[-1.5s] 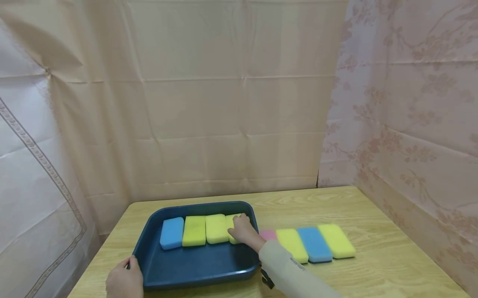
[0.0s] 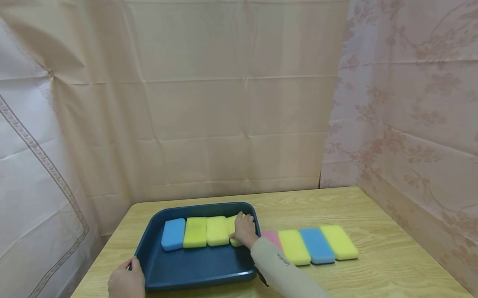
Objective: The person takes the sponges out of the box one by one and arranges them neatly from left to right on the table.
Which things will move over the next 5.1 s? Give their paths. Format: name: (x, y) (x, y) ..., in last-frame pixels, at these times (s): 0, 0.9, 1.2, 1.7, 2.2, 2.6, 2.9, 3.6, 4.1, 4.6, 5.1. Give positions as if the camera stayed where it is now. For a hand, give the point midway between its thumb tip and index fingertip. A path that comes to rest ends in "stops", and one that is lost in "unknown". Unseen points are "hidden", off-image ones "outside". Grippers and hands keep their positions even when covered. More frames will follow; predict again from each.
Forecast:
light yellow sponge: (237, 229) (235, 229) (235, 229) (236, 225) (240, 220) (244, 221) (248, 221) (260, 229) (270, 238) (279, 248) (282, 264)
right hand: (235, 224) (235, 220) (236, 220) (239, 215) (245, 210) (250, 210) (254, 211) (267, 219) (275, 227) (286, 237) (288, 250)

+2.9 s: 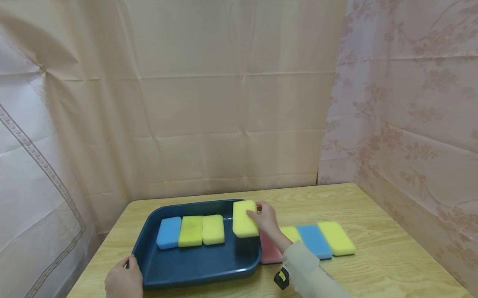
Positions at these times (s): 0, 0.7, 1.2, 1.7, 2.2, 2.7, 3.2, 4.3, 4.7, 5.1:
light yellow sponge: (246, 219) (258, 226) (267, 234) (276, 245) (278, 261) (278, 272) (279, 279) stops
right hand: (252, 208) (265, 216) (273, 224) (284, 233) (286, 246) (285, 257) (284, 264) (284, 270) stops

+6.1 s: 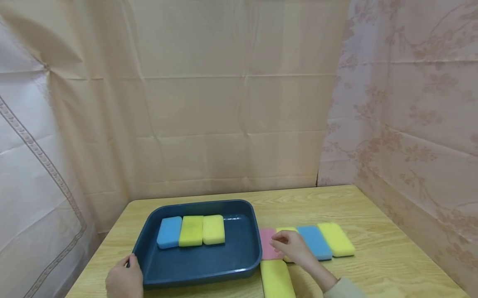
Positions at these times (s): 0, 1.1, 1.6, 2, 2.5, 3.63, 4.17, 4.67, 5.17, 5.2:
light yellow sponge: (214, 229) (214, 229) (214, 229) (214, 229) (213, 229) (212, 229) (216, 231) (218, 230) (224, 226) (224, 225)
right hand: (271, 241) (235, 230) (226, 230) (223, 233) (220, 233) (222, 227) (227, 228) (228, 230) (234, 221) (234, 221)

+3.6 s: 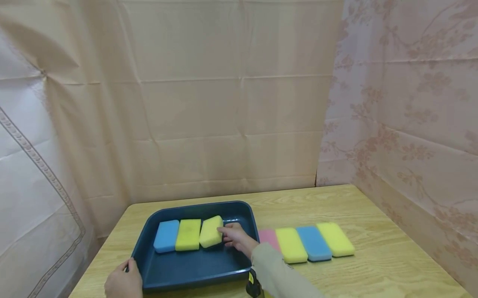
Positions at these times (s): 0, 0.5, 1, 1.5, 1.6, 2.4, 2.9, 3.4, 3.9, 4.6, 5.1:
light yellow sponge: (211, 232) (215, 233) (217, 232) (223, 228) (223, 227) (224, 226) (228, 225) (237, 225) (243, 229) (263, 238) (274, 244)
right hand: (221, 229) (226, 230) (228, 232) (234, 223) (234, 223) (230, 221) (234, 222) (242, 222) (251, 224) (268, 231) (280, 236)

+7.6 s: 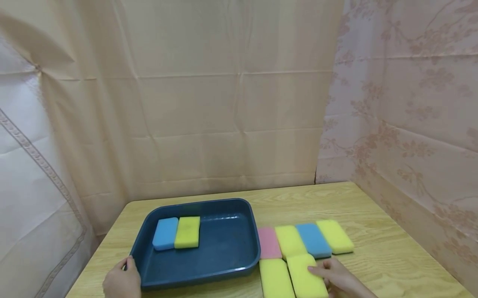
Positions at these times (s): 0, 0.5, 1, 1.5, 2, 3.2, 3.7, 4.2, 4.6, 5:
right hand: (310, 272) (308, 272) (309, 274) (309, 274) (309, 275) (275, 250) (243, 241) (225, 231) (211, 233) (203, 233)

